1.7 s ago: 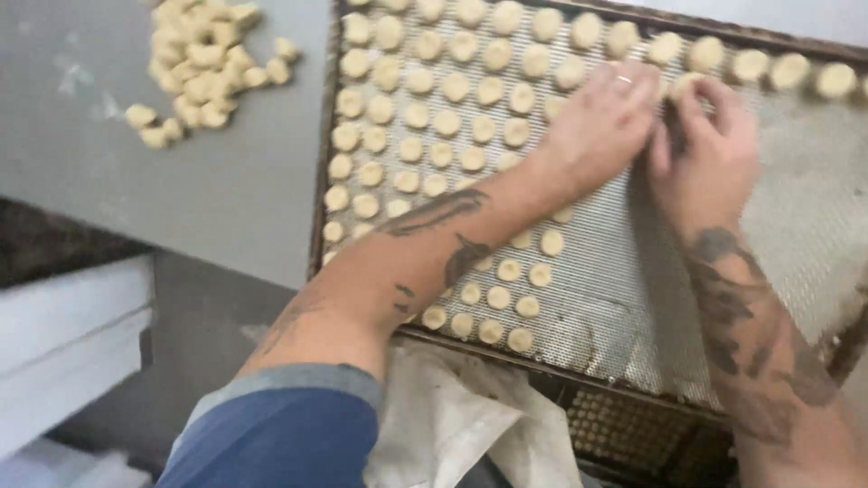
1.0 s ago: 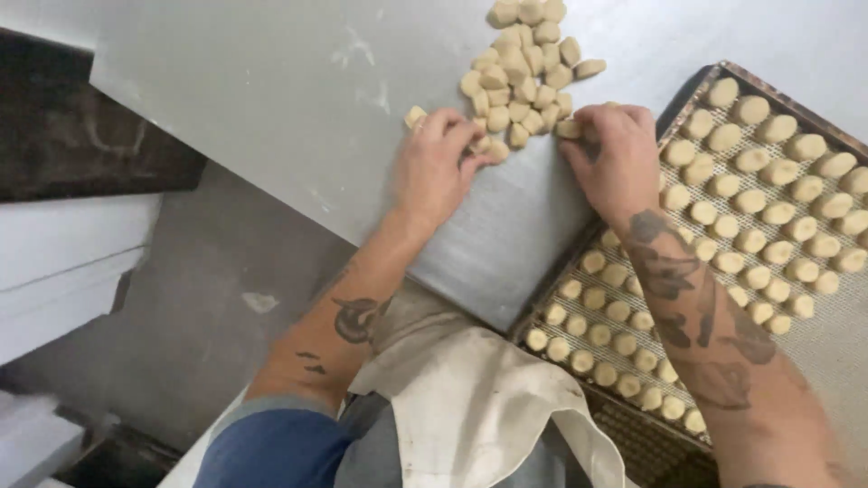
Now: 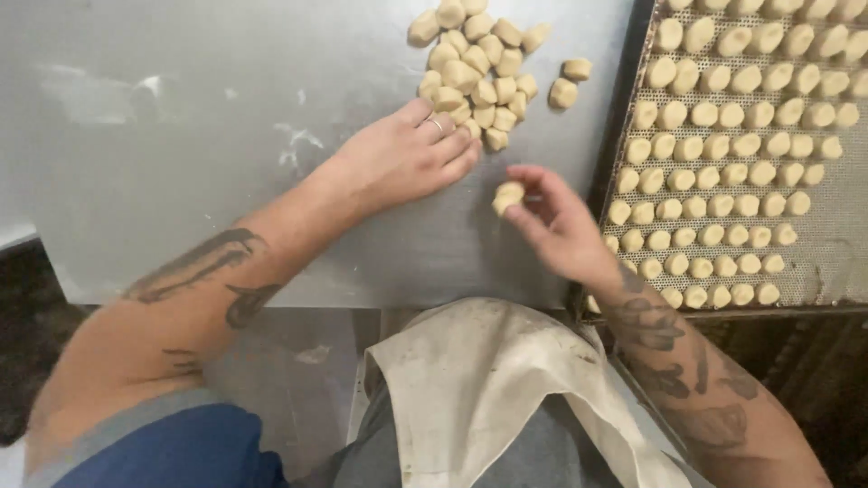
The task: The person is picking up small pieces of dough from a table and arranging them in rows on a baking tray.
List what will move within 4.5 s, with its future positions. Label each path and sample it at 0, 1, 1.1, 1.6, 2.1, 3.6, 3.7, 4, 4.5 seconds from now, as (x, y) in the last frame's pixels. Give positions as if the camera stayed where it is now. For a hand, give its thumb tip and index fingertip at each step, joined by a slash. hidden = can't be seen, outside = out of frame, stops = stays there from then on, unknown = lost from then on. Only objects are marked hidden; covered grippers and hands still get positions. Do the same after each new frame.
stack of dough pieces: (509, 198) (572, 104) (575, 125) (630, 277) (679, 316) outside outside outside outside
handful of dough pieces: (412, 171) (422, 144) (442, 117) (479, 132) (409, 128) outside outside outside outside
left hand: (459, 155)/(471, 152) (434, 161)/(433, 113) (446, 129)/(439, 78) (478, 133)/(479, 116) (446, 118)/(434, 96) outside outside outside outside
right hand: (509, 206)/(510, 173) (571, 132)/(569, 97) (570, 146)/(577, 113) (617, 294)/(626, 263) (672, 329)/(680, 301) outside outside outside outside

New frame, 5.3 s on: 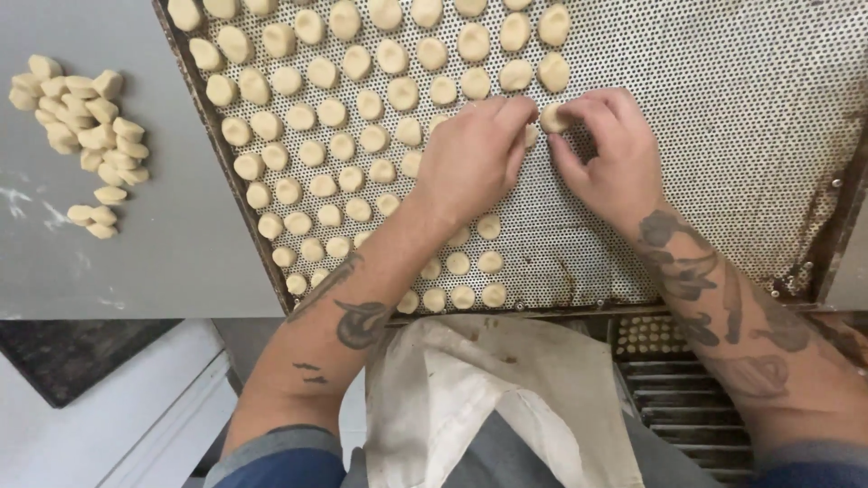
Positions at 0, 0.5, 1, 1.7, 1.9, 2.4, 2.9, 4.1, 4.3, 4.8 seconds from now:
stack of dough pieces: (555, 119) (555, 112) (589, 152) (554, 149) (546, 115) (478, 150) hidden hidden hidden hidden
handful of dough pieces: (528, 136) (517, 113) (489, 155) (524, 149) hidden hidden hidden hidden hidden hidden
stack of dough pieces: hidden hidden hidden hidden hidden (57, 114) (92, 98) outside outside outside
handful of dough pieces: hidden hidden hidden hidden hidden (31, 250) outside (27, 137) (16, 146) outside
left hand: (519, 128)/(528, 121) (519, 127)/(514, 117) (503, 158)/(500, 133) (533, 142)/(526, 126) (527, 129)/(523, 101) (179, 156)/(186, 132) (9, 169)/(1, 162) (45, 148)/(15, 142) (23, 150)/(1, 141) outside
right hand: (554, 130)/(561, 112) (551, 122)/(561, 107) (578, 159)/(576, 138) (553, 153)/(558, 134) (557, 107)/(563, 100) (419, 199)/(416, 187) (127, 100)/(95, 69) (39, 115)/(3, 58) (1, 110)/outside (28, 115)/(7, 80)

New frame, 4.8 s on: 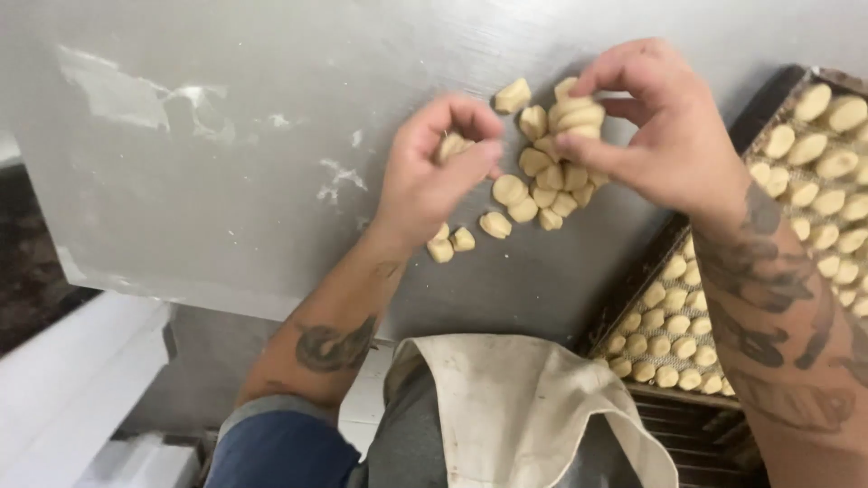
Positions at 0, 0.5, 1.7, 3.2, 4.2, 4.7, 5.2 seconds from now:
stack of dough pieces: (578, 119) (720, 314) outside (839, 378) (821, 396) (827, 399) (858, 346)
handful of dough pieces: (454, 148) (525, 240) hidden (838, 384) (823, 404) (814, 401) (834, 366)
left hand: (495, 146)/(501, 130) (517, 237)/(506, 196) (839, 331)/(859, 320) (811, 379)/(820, 368) (797, 406)/(804, 397) (794, 396)/(793, 391) (846, 357)/(839, 349)
right hand: (565, 138)/(582, 93) (676, 326)/(691, 269) (858, 330)/outside (818, 376)/(841, 372) (798, 397)/(822, 393) (821, 399)/(824, 397) (850, 348)/(853, 343)

